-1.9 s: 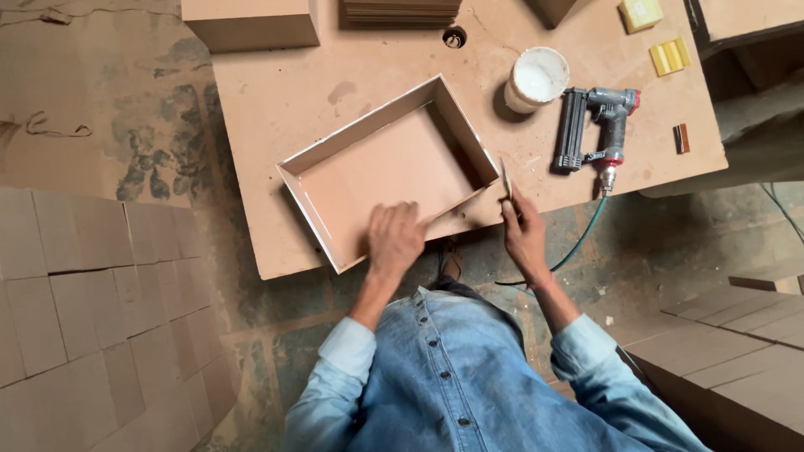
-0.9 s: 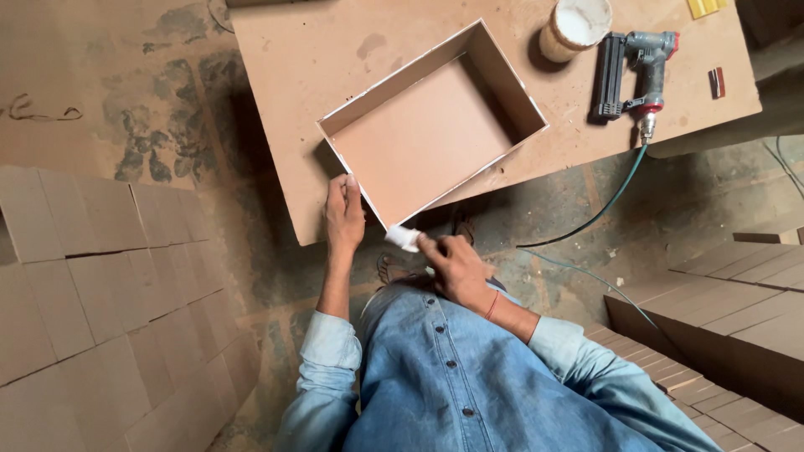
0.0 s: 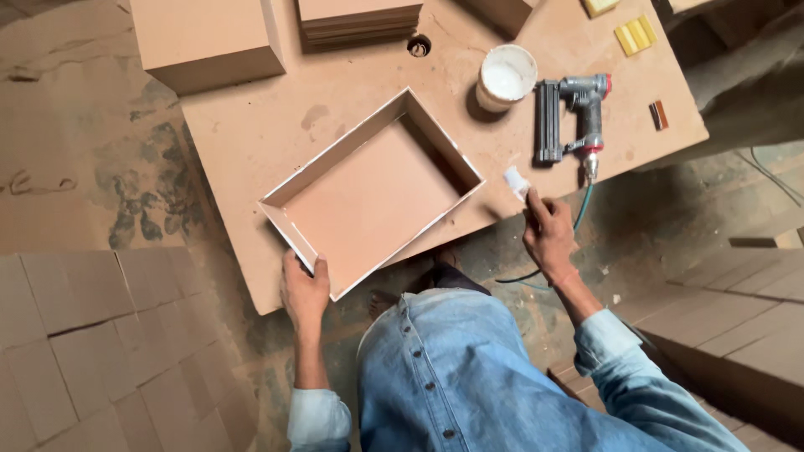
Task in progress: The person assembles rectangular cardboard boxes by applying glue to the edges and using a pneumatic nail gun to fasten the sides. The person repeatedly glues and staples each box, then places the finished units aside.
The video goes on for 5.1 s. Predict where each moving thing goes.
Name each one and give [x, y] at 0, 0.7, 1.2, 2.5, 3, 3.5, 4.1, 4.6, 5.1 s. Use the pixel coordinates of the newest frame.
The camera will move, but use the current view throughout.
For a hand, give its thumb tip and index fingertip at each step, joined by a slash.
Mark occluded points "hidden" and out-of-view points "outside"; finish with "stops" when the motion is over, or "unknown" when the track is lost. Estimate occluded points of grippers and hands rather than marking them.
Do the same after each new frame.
wooden glue spreader stick: [530, 201] hidden hidden [548, 80] stops
flat brown rectangular panel: [359, 8] outside outside [364, 192] [371, 189] [372, 172] stops
left hand: [323, 259]/[298, 250] [328, 266]/[297, 268] [316, 291]/[287, 293] [365, 280]/[304, 259] [356, 281]/[309, 263] [340, 260]/[298, 237] [334, 263]/[303, 244] stops
right hand: [528, 212]/[529, 192] [427, 22]/outside [399, 19]/[387, 1] [459, 154]/[453, 140] [481, 177]/[476, 164] [482, 186]/[478, 168] [485, 185]/[479, 168] [548, 142]/[558, 116] [576, 135]/[578, 131]

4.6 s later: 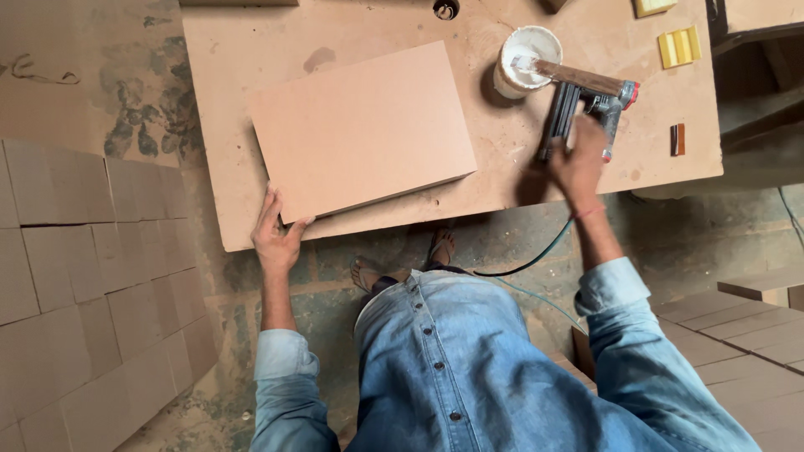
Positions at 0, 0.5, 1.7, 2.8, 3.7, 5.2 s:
open brown box with base: [364, 138] [362, 138] [360, 140] [354, 143] [345, 145] [357, 141]
gray and red pneumatic nail gun: [590, 116] [589, 127] [436, 212] [327, 247] [230, 275] [443, 202]
left hand: [307, 219]/[279, 194] [307, 219]/[279, 194] [316, 217]/[285, 189] [317, 216]/[287, 189] [306, 216]/[290, 198] [306, 196]/[282, 179]
right hand: [554, 142]/[570, 116] [585, 141]/[589, 137] [488, 216]/[498, 209] [421, 238]/[430, 227] [363, 256]/[373, 243] [494, 196]/[503, 199]

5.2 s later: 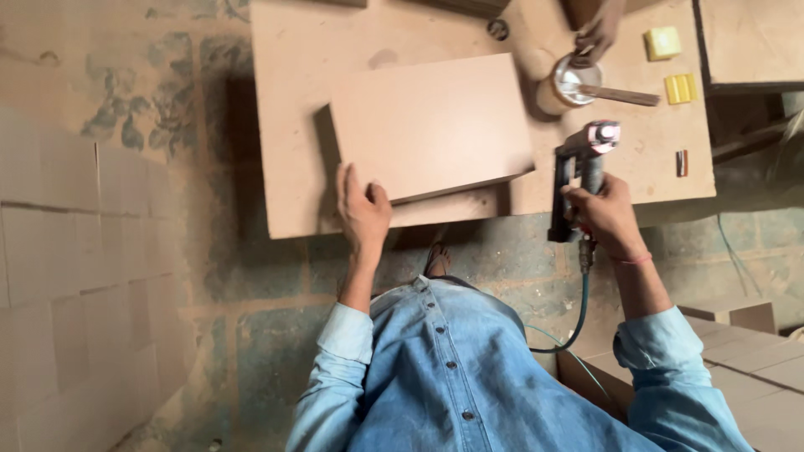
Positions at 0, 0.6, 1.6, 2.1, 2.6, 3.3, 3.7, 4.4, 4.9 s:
open brown box with base: [431, 133] [377, 126] [395, 148] [396, 145] [403, 139] [408, 134] [411, 134] [412, 135] [410, 144]
flat brown rectangular panel: [431, 127] [377, 121] [395, 143] [396, 140] [403, 135] [409, 129] [414, 128] [415, 128] [413, 139]
gray and red pneumatic nail gun: [583, 171] [549, 200] [581, 133] [574, 129] [586, 124] [562, 150] [553, 170] [547, 183] [527, 213]
left hand: [373, 183]/[350, 164] [325, 93]/[291, 66] [385, 48]/[349, 40] [386, 49]/[351, 40] [462, 102]/[435, 67] [493, 181]/[487, 171] [486, 201]/[481, 184] [478, 213]/[473, 203] [469, 230]/[458, 219]
right hand: [563, 190]/[570, 194] [552, 227]/[547, 211] [588, 162]/[581, 149] [584, 158]/[577, 147] [594, 156]/[587, 144] [578, 177]/[570, 167] [570, 197]/[564, 184] [565, 211]/[555, 199] [553, 239]/[534, 226]

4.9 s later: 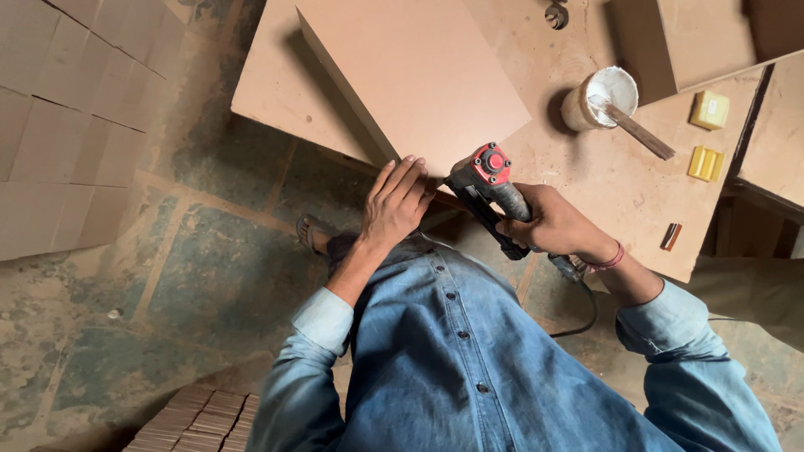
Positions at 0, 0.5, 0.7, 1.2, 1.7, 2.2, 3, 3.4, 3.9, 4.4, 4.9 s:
open brown box with base: [408, 73] [410, 72] [409, 71] [399, 75] [373, 43] [412, 68] stops
flat brown rectangular panel: [413, 68] [414, 67] [413, 66] [399, 72] [375, 37] [414, 63] stops
gray and red pneumatic nail gun: [490, 192] [490, 194] [491, 192] [545, 165] [551, 197] [616, 127] [590, 101] [589, 99] [570, 127] [561, 136] [544, 154]
left hand: [429, 191]/[423, 174] [428, 191]/[423, 175] [434, 194]/[423, 172] [323, 167]/[324, 137] [335, 16]/outside [499, 127]/[493, 75] [508, 130]/[510, 94] [507, 129]/[509, 98] [486, 152]/[492, 128] [483, 157]/[486, 135] [470, 177]/[472, 150]
right hand: [502, 229]/[491, 209] [501, 230]/[494, 215] [501, 229]/[495, 211] [535, 199]/[538, 182] [543, 223]/[547, 215] [604, 147]/[608, 154] [580, 128]/[586, 123] [581, 126]/[586, 123] [566, 156]/[562, 135] [559, 166]/[559, 152] [544, 187]/[544, 176]

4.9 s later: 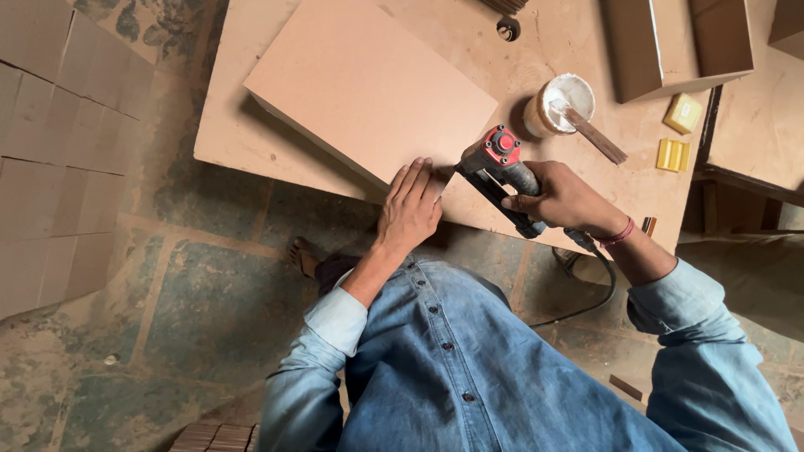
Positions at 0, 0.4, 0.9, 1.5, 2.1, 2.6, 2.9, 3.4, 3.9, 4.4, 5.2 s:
open brown box with base: [371, 95] [368, 101] [368, 100] [375, 106] [376, 115] [373, 114] [374, 113] [371, 112] [367, 107] [352, 106] [355, 104]
flat brown rectangular panel: [371, 89] [369, 95] [371, 94] [376, 101] [378, 111] [378, 110] [378, 110] [375, 108] [371, 104] [357, 101] [359, 101]
gray and red pneumatic nail gun: [502, 173] [478, 207] [483, 211] [504, 209] [493, 215] [455, 214] [440, 211] [414, 208] [377, 203] [324, 195] [372, 194]
left hand: [437, 198]/[436, 173] [423, 221]/[418, 168] [418, 220]/[417, 166] [338, 169]/[298, 110] [427, 183]/[439, 172] [393, 180]/[400, 168] [379, 178]/[386, 167] [355, 176]/[364, 165] [322, 173]/[333, 162] [278, 167]/[281, 149] [287, 176]/[283, 150]
right hand: [506, 206]/[506, 194] [488, 239]/[488, 222] [490, 243]/[492, 230] [488, 229]/[495, 229] [475, 232]/[485, 239] [438, 236]/[447, 226] [422, 232]/[432, 226] [397, 231]/[409, 228] [359, 227]/[372, 226] [305, 221]/[323, 220] [348, 218]/[363, 219]

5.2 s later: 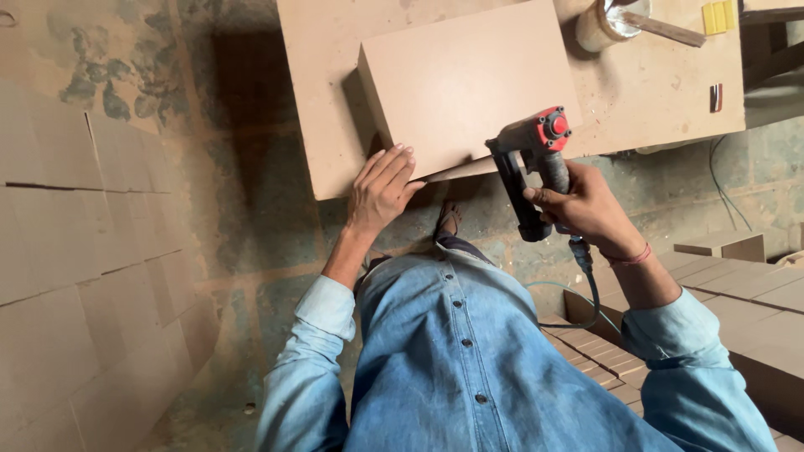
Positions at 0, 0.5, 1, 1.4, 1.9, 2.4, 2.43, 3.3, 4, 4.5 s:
open brown box with base: [467, 90] [471, 91] [467, 95] [471, 90] [479, 91] [475, 163] [474, 170] outside outside outside
flat brown rectangular panel: [471, 85] [473, 86] [470, 89] [473, 85] [482, 85] [478, 159] [476, 166] outside outside outside
gray and red pneumatic nail gun: [535, 163] [486, 183] [482, 186] [531, 173] [658, 119] [627, 86] [626, 86] [629, 88] [630, 94] [630, 94]
left hand: [421, 181]/[412, 159] [408, 171]/[415, 163] [406, 173]/[415, 162] [432, 176]/[418, 163] [421, 118]/[376, 90] [425, 226]/[408, 220] [427, 235]/[419, 225] outside outside [403, 161]/[392, 162]
right hand: [523, 192]/[530, 189] [485, 211]/[489, 203] [483, 212]/[491, 207] [524, 199]/[532, 195] [639, 127]/[639, 132] [631, 97]/[624, 102] [629, 97]/[622, 104] [630, 96]/[623, 104] outside outside

